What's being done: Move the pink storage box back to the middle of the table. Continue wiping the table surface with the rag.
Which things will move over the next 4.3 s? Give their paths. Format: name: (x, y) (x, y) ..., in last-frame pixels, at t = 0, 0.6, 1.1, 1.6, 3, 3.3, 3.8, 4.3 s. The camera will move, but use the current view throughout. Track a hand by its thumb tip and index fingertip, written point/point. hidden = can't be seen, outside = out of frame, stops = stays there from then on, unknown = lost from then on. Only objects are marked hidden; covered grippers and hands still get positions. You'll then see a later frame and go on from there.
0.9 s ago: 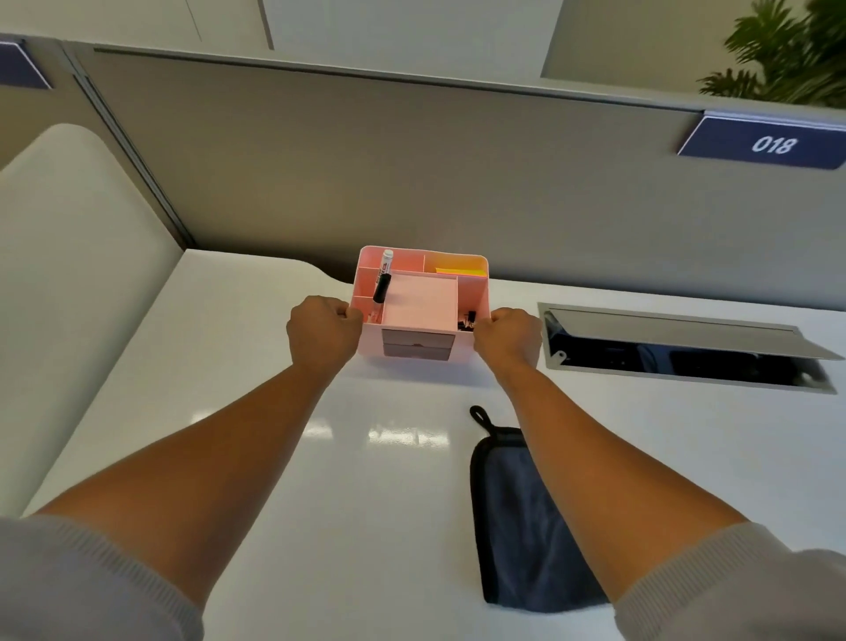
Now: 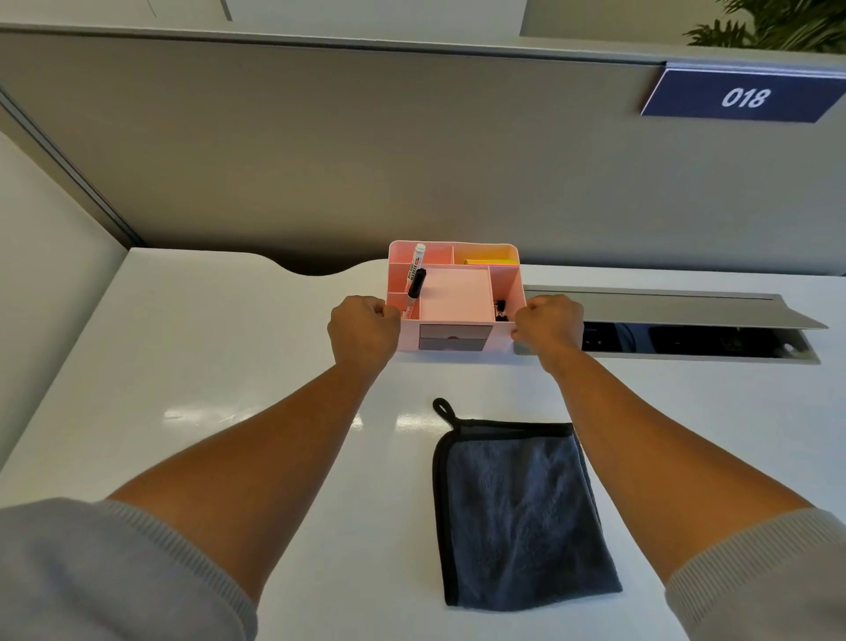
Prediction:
dark gray rag: (520, 513) (520, 513) (520, 513) (444, 476) (320, 316) (312, 372) (366, 473) (442, 487)
left hand: (391, 301)/(393, 319) (373, 318)/(379, 337) (299, 441)/(265, 412) (243, 477)/(212, 451) (220, 482)/(195, 448) (218, 478)/(193, 445) (217, 488)/(194, 453) (219, 490)/(199, 454)
right hand: (519, 307)/(517, 319) (528, 336)/(526, 360) (505, 492)/(515, 464) (404, 459)/(434, 422) (271, 320)/(303, 291) (264, 390)/(283, 348) (310, 478)/(350, 438) (401, 497)/(421, 446)

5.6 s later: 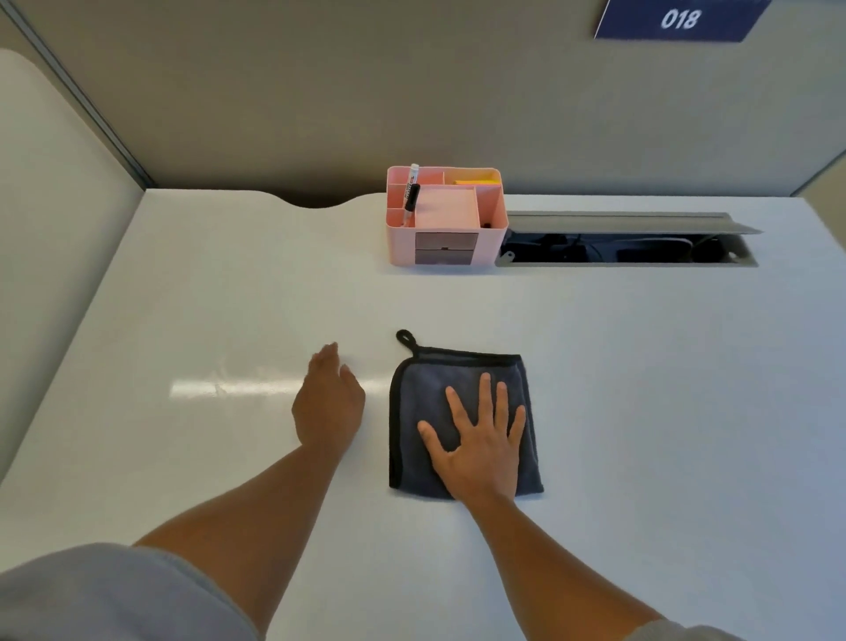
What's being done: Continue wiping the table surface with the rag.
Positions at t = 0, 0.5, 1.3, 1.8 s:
dark gray rag: (463, 423) (459, 422) (518, 367) (616, 313)
left hand: (340, 367)/(329, 344) (407, 379)/(390, 396) (479, 337)/(471, 340) (575, 289)/(566, 295)
right hand: (428, 423)/(453, 387) (505, 401)/(530, 393) (573, 341)/(580, 333) (675, 288)/(681, 280)

